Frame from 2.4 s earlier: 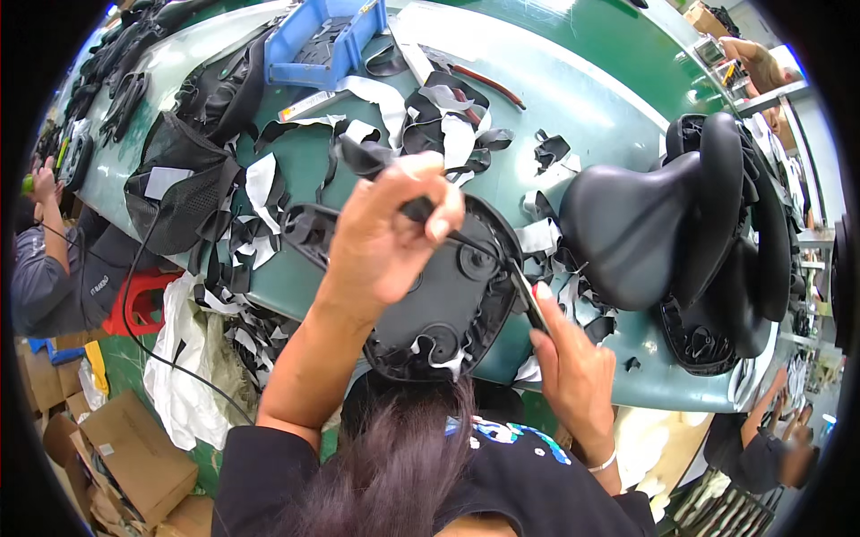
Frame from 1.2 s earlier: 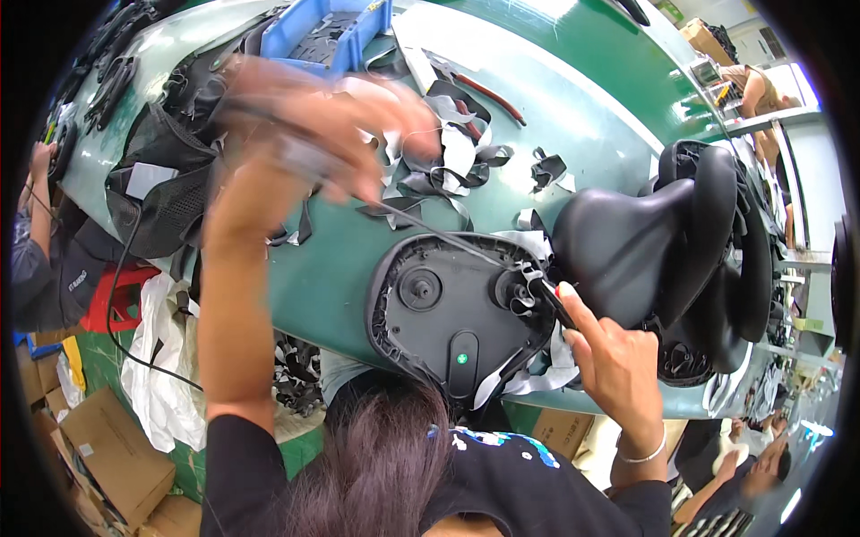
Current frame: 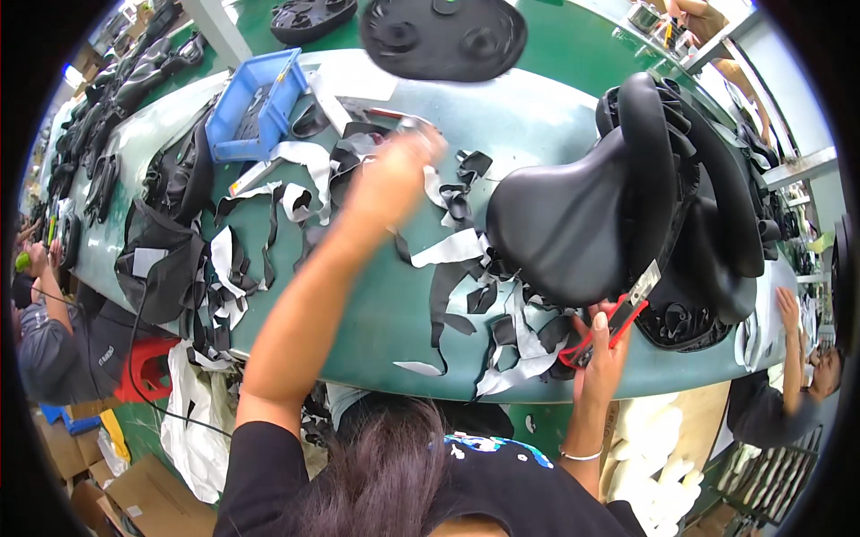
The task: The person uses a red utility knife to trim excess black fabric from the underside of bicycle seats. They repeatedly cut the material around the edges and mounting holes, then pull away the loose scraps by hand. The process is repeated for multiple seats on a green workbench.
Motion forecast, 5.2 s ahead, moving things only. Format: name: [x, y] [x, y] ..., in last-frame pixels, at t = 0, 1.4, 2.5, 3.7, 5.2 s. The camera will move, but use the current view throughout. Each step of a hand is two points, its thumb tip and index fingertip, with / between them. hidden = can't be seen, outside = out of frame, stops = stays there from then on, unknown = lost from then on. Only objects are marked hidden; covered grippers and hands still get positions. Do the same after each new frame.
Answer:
red utility knife: [618, 315] [541, 280] [477, 217] [460, 285] [488, 345]
black bicycle seat: [564, 226] [387, 291] [376, 325] [380, 336] [391, 314]
left hand: [441, 159]/[426, 159] [372, 212]/[382, 205] [307, 296]/[276, 279] [397, 283]/[373, 305] [369, 248]/[355, 248]
right hand: [604, 316]/[614, 299] [540, 307]/[547, 261] [460, 254]/[462, 214] [497, 303]/[458, 266] [508, 384]/[500, 335]

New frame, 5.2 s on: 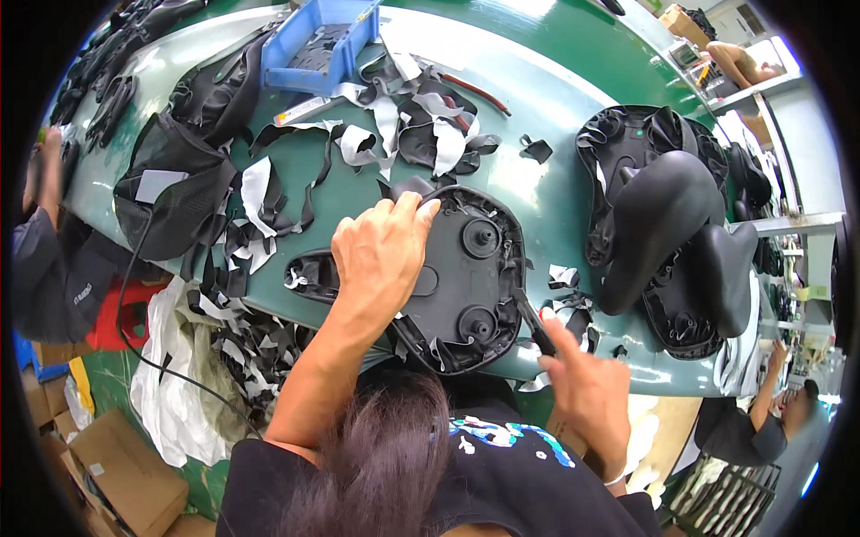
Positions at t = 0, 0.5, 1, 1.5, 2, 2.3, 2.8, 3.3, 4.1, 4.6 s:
red utility knife: [536, 324] [573, 207] [535, 245] [517, 236] [544, 277] [530, 260] [556, 250] [525, 217] [542, 340] [681, 320]
black bicycle seat: [443, 279] [441, 249] [441, 251] [454, 303] [444, 315] [445, 307] [449, 308] [436, 318] [440, 316] [472, 83]
black and white fabric strip: hidden [525, 241] [519, 202] [396, 207] hidden hidden hidden hidden hidden hidden
left hand: [435, 207]/[411, 206] [416, 183]/[392, 154] [500, 213]/[490, 211] [397, 178]/[423, 191] [453, 192]/[423, 172] [457, 233]/[445, 219] [453, 242]/[443, 225] [504, 276]/[492, 247] [343, 126]/[347, 128] [384, 63]/[404, 94]
right hand: [548, 364]/[551, 315] [542, 240]/[555, 207] [552, 275]/[548, 229] [551, 259]/[528, 222] [569, 305]/[553, 260] [572, 290]/[541, 245] [554, 293]/[563, 228] [520, 259]/[527, 210] [544, 369]/[554, 321] [652, 306]/[665, 306]

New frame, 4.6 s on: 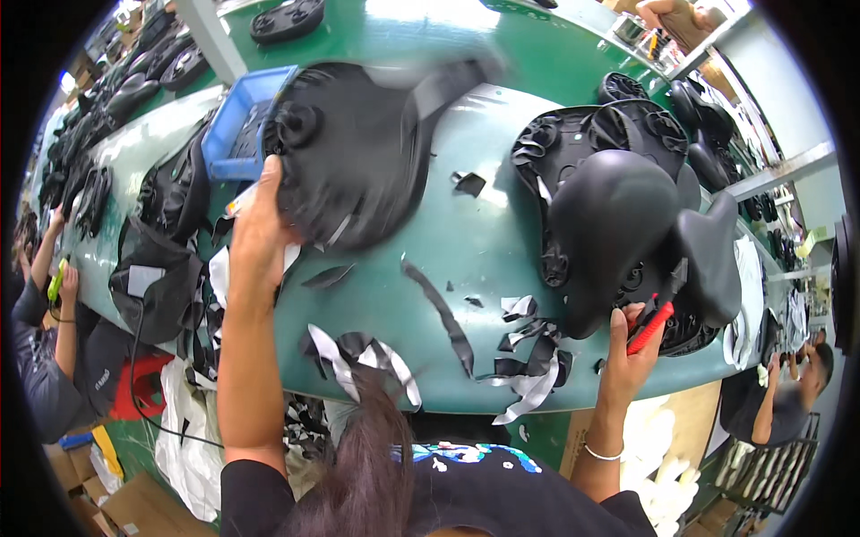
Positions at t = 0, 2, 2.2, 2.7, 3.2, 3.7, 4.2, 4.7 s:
red utility knife: [653, 320] [497, 308] [492, 371] [512, 230] [470, 298] [470, 277] [463, 253] [506, 301]
black bicycle seat: [356, 150] [315, 76] stops
black bicycle seat: [611, 222] [380, 307] [379, 331] [363, 326] [375, 339] [380, 313] [413, 328] [420, 339]
black and white fabric strip: hidden [469, 299] [469, 299] [470, 259] [441, 258] [409, 232] [328, 284] [235, 193]
left hand: [281, 154]/[314, 171] [368, 229]/[365, 225] [333, 268]/[331, 259] [297, 312]/[263, 298] [434, 282]/[422, 273] [389, 245]/[391, 219] [309, 259]/[348, 265] [236, 244]/[233, 229]
right hand: [615, 312]/[633, 308] [517, 333]/[493, 297] [494, 392]/[494, 346] [486, 254]/[497, 211] [494, 319]/[473, 274] [480, 297]/[468, 252] [494, 263]/[457, 241] [531, 326]/[508, 282]

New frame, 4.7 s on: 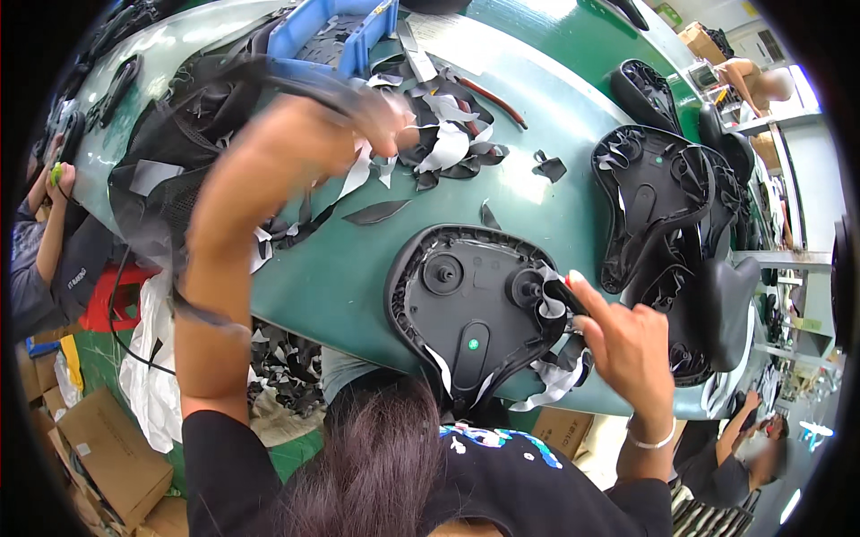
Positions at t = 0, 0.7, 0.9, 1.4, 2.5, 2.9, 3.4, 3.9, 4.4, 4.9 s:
red utility knife: [570, 295] [540, 335] [535, 368] [620, 260] [584, 257] [557, 284] [538, 264] [591, 290] [534, 317] [542, 286]
black bicycle seat: [473, 309] [483, 271] [492, 293] [434, 183] outside hidden hidden hidden hidden hidden
black bicycle seat: [645, 94] [645, 94] [645, 94] [645, 94] [469, 242] [469, 246] [440, 290] [438, 303] [444, 310] [459, 296]
black fabric strip: hidden hidden hidden hidden hidden hidden hidden [524, 248] [524, 222] [495, 179]
left hand: [323, 143]/[316, 125] [500, 340]/[456, 262] [498, 355]/[450, 282] [369, 164]/[398, 152] [487, 169]/[484, 168] [488, 173]/[479, 165] [395, 242]/[383, 214] [523, 269]/[503, 261] [526, 230]/[518, 250] [494, 171]/[497, 197]
right hand: [584, 326]/[580, 278] [529, 354]/[549, 320] [541, 378]/[555, 341] [615, 268]/[635, 247] [559, 282]/[572, 252] [566, 325]/[563, 282] [539, 288]/[568, 245] [568, 311]/[591, 267] [542, 360]/[552, 317] [543, 321]/[550, 278]

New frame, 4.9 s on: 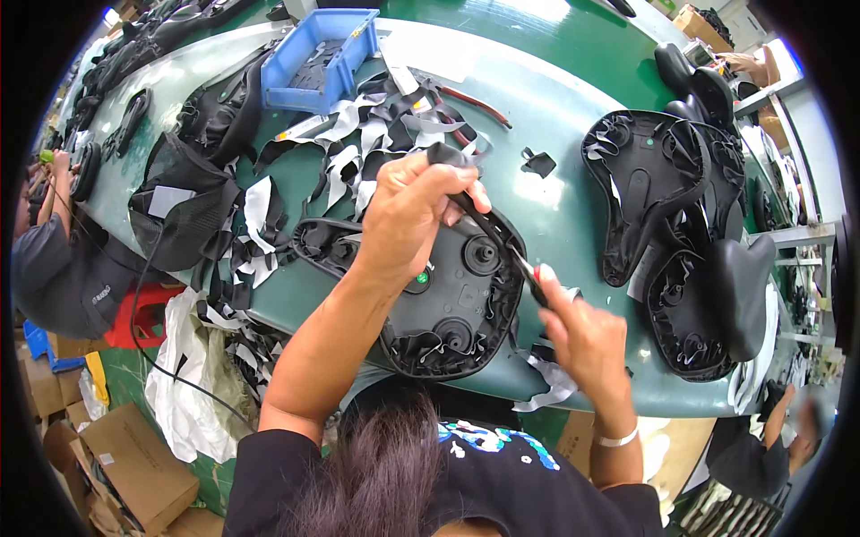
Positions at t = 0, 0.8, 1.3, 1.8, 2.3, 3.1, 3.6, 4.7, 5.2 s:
red utility knife: [533, 279] [547, 247] [570, 305] [567, 325] [592, 351] [528, 242] [390, 238] [358, 234] [339, 230]
black bicycle seat: [437, 293] [451, 256] [469, 299] [474, 319] [474, 319] hidden hidden hidden hidden
red-handled pliers: [457, 111] [457, 111] [457, 111] [457, 111] [457, 111] [457, 111] [447, 107] [427, 219] [397, 209]
bunch of black and white fabric scraps: [383, 134] [383, 134] [383, 134] [383, 134] [383, 134] [337, 363] [233, 340] stops
black fabric strip: [454, 175] [402, 170] [267, 200] [486, 139] hidden hidden hidden hidden hidden
left hand: [452, 167]/[458, 192] [383, 143]/[422, 147] [184, 157]/[220, 196] [475, 61]/[475, 96] [442, 211]/[430, 197] [357, 382]/[352, 361] [387, 222]/[406, 224] [359, 228]/[383, 237] [333, 214]/[361, 226]
right hand: [539, 315]/[539, 270] [565, 282]/[550, 243] [587, 335]/[575, 290] [578, 356]/[581, 309] [568, 373]/[575, 353] [548, 219]/[510, 217] [456, 123]/[464, 90] [413, 254]/[432, 239] [389, 223]/[407, 236]

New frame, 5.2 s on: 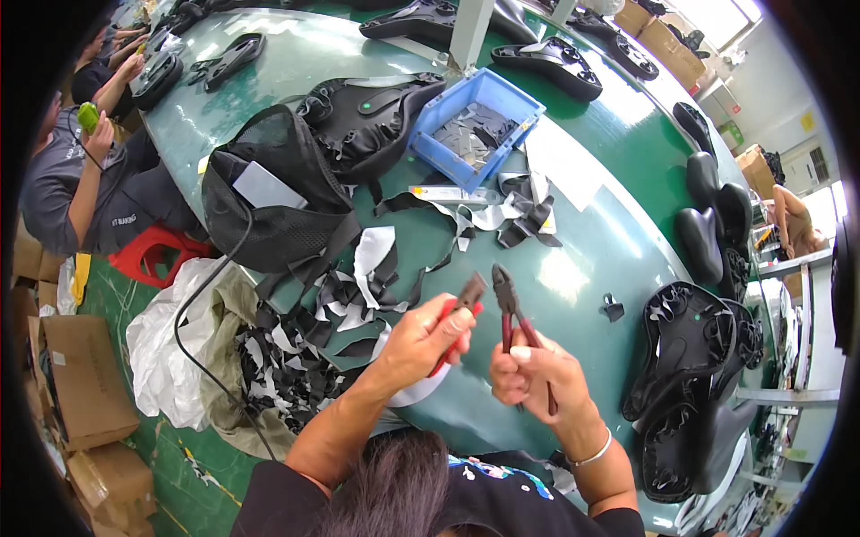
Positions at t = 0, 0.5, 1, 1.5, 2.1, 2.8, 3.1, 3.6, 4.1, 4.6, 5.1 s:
red utility knife: [457, 320] [456, 300] [683, 247] [693, 344] [732, 177] [774, 435] [752, 443] [595, 361] [584, 384] [567, 375] [570, 385]
black bicycle seat: [700, 242] [700, 242] [692, 231] [655, 259] [650, 252] stops
black bicycle seat: [701, 179] [701, 179] [701, 179] [701, 179] [701, 179] [753, 170] [612, 278] [518, 344] [487, 366] [486, 369] [499, 375]
black bicycle seat: [734, 215] [734, 215] [734, 215] [734, 215] [724, 185] [761, 380] [735, 352] stops
red-handled pliers: [516, 325] [542, 212] [542, 231] stops
left hand: [464, 309]/[472, 321] [453, 269]/[480, 272] [614, 287]/[607, 283] [621, 309]/[627, 267] [681, 154]/[661, 137] [723, 164]/[719, 113] [556, 339]/[591, 342] [488, 280]/[460, 263] [560, 368]/[531, 360] [547, 366]/[527, 369] [538, 352]/[518, 360]
right hand: [516, 342]/[520, 354] [506, 252]/[539, 219] [680, 225]/[696, 234] [684, 331]/[690, 307] [721, 191]/[740, 184] [785, 406]/[779, 400] [751, 427]/[759, 416] [584, 374]/[597, 349] [580, 401]/[591, 365] [573, 404]/[583, 366] [574, 418]/[583, 377]

